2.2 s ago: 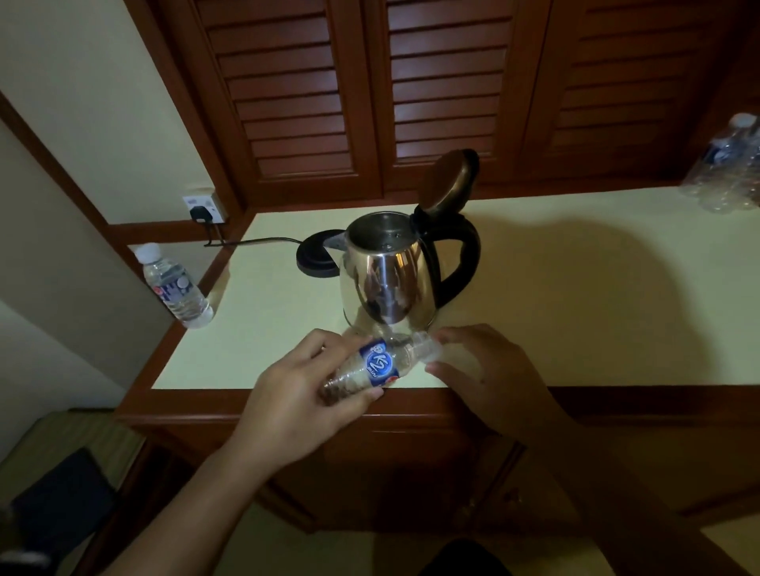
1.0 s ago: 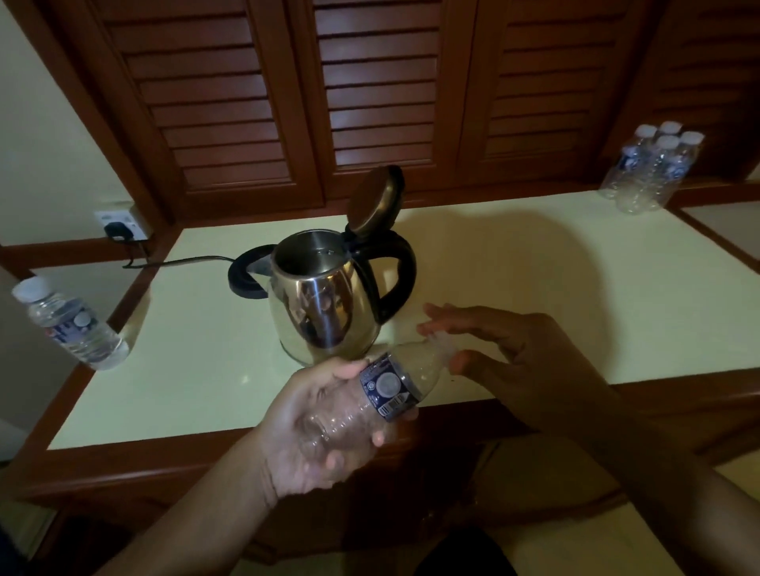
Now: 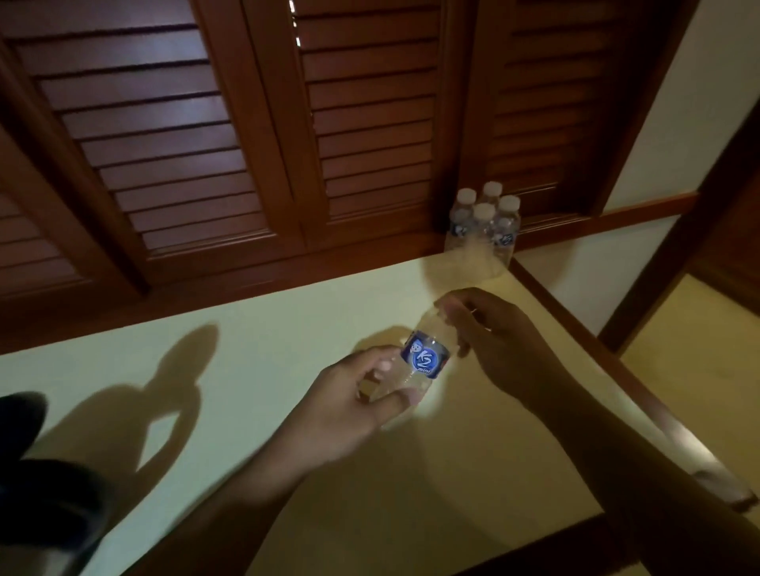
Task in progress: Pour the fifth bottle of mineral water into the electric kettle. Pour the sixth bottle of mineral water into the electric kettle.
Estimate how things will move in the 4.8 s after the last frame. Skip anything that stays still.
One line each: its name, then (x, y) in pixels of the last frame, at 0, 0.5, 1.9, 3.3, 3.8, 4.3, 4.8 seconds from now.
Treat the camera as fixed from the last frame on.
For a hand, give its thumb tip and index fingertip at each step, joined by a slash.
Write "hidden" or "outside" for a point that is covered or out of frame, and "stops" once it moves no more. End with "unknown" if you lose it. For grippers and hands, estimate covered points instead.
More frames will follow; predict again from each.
small clear water bottle with blue label: (420, 357) (483, 283) (518, 255) stops
left hand: (417, 392)/(409, 351) (487, 308)/(472, 278) (379, 352)/(381, 325) outside outside outside outside
right hand: (449, 301)/(439, 314) (514, 292)/(507, 283) (424, 357)/(406, 336) outside outside outside outside

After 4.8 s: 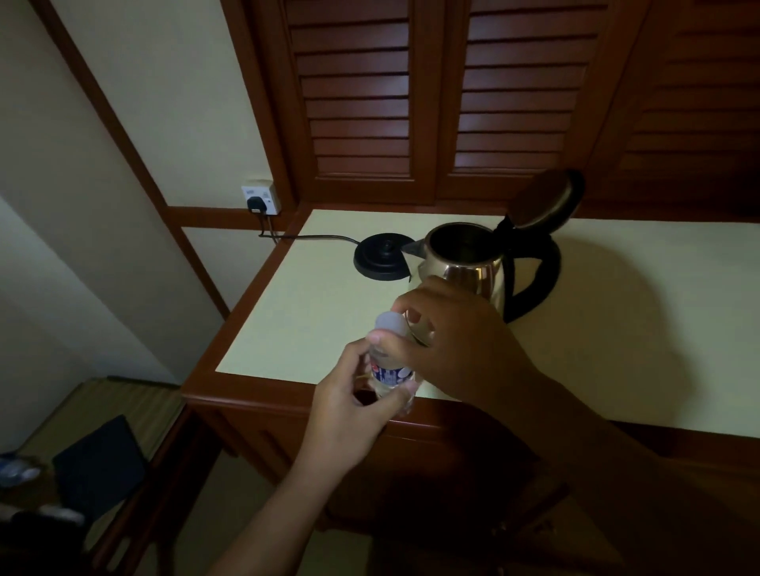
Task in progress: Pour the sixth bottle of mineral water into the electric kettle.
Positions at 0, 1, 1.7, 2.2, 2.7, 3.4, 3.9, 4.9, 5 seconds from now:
small clear water bottle with blue label: (391, 366) (395, 361) (391, 352) (392, 352) (393, 350) (400, 319) (405, 238) (416, 206) (418, 206)
white bottle cap: (389, 324) (394, 322) (428, 303) (508, 368) (504, 371) hidden hidden hidden hidden
left hand: (410, 388)/(387, 350) (407, 376)/(399, 337) (392, 379)/(387, 335) (391, 378)/(388, 339) (393, 380)/(392, 343) (402, 345)/(395, 306) (390, 256)/(388, 218) (381, 246)/(417, 187) (381, 247)/(417, 185)
right hand: (378, 329)/(396, 311) (427, 340)/(369, 310) (424, 312)/(418, 286) (505, 374)/(514, 378) (487, 378)/(536, 324) (487, 378)/(532, 326) stops

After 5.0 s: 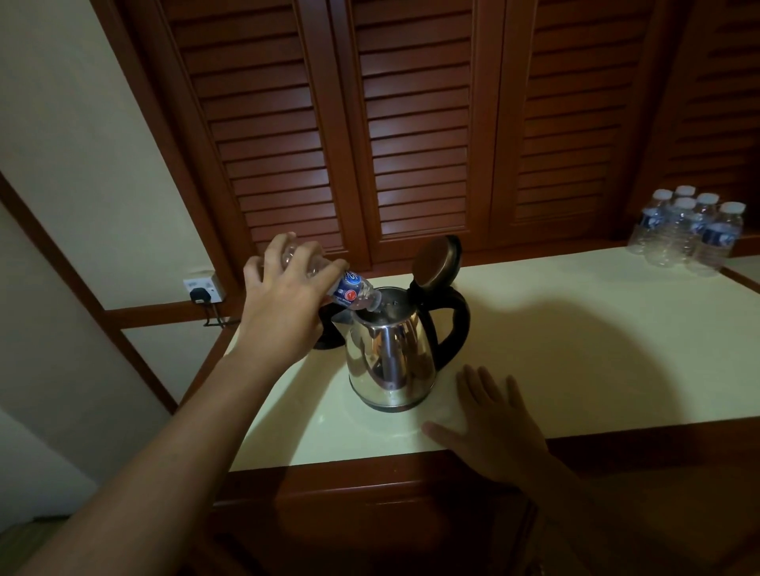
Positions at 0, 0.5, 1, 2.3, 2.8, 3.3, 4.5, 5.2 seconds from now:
small clear water bottle with blue label: (336, 283) (344, 284) (342, 296) (384, 460) (375, 463) (367, 466) (373, 447) (399, 425)
white bottle cap: hidden hidden hidden (434, 416) (426, 411) (418, 414) (429, 402) hidden
left hand: (311, 321)/(333, 265) (317, 323)/(343, 266) (341, 305)/(331, 270) (383, 480)/(382, 441) (362, 449)/(385, 455) (354, 448)/(379, 458) (367, 432)/(396, 443) (376, 396)/(400, 437)
right hand: (430, 423)/(461, 369) (430, 424)/(461, 369) (433, 421)/(453, 371) (435, 421)/(412, 386) (432, 428)/(406, 396) (421, 434)/(408, 397) (446, 412)/(419, 386) (435, 345)/(465, 396)

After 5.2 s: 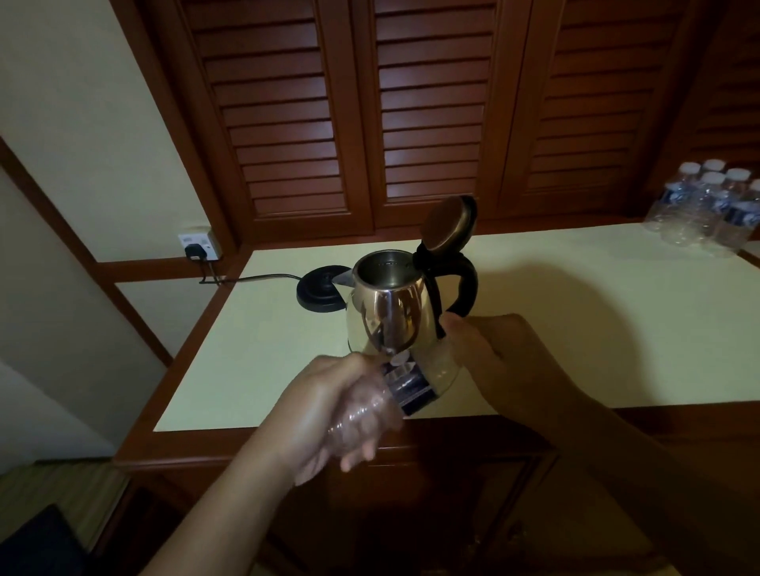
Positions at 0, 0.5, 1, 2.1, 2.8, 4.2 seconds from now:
small clear water bottle with blue label: (400, 391) (437, 366) (524, 322) (709, 229) (702, 225) (700, 222)
left hand: (378, 361)/(400, 403) (418, 348)/(431, 359) (513, 353)/(503, 304) (725, 246)/(703, 224) (719, 241)/(692, 227) (681, 190)/(720, 190)
right hand: (444, 310)/(472, 365) (475, 292)/(497, 339) (565, 273)/(546, 287) outside (737, 240)/(747, 223) outside/(730, 211)

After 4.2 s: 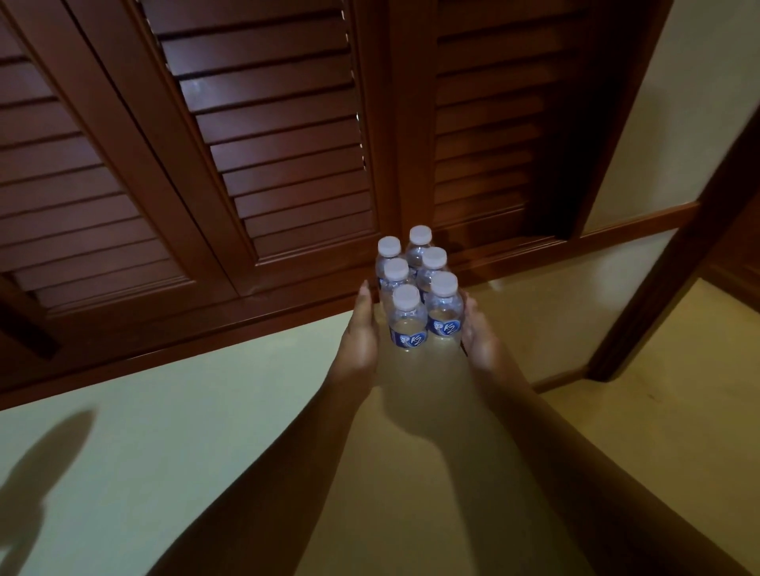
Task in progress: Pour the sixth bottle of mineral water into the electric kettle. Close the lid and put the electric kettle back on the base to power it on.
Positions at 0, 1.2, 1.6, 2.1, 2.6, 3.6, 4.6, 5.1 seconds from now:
left hand: (368, 289)/(408, 290) outside outside outside outside outside outside outside
right hand: (467, 300)/(450, 297) outside outside outside outside outside outside outside

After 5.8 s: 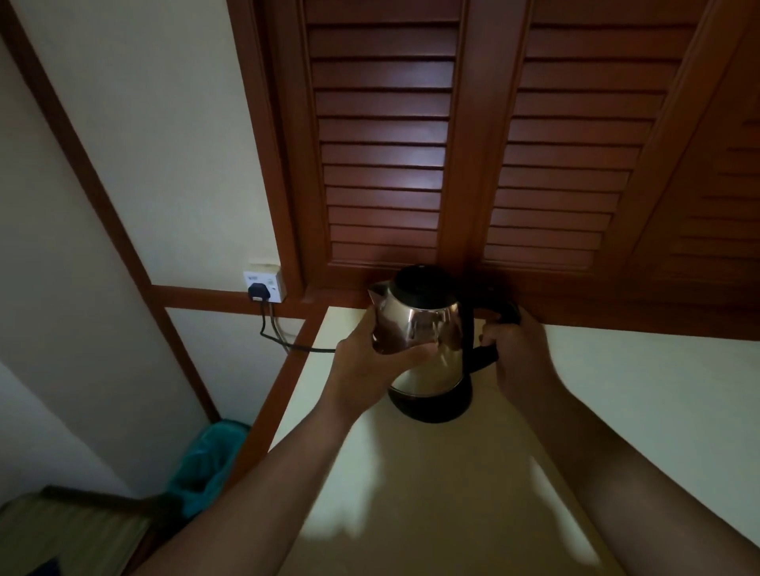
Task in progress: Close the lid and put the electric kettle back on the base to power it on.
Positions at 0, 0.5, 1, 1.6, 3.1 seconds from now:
steel electric kettle with black handle and lid: (423, 337) (439, 343) stops
left hand: (432, 350)/(404, 336) (448, 351)/(421, 334) (446, 350)/(416, 347) (445, 353)/(416, 348) (374, 417)/(379, 383)
right hand: (483, 343)/(478, 310) (503, 347)/(510, 331) (497, 341)/(495, 309) (496, 345)/(498, 319) (483, 430)/(496, 392)

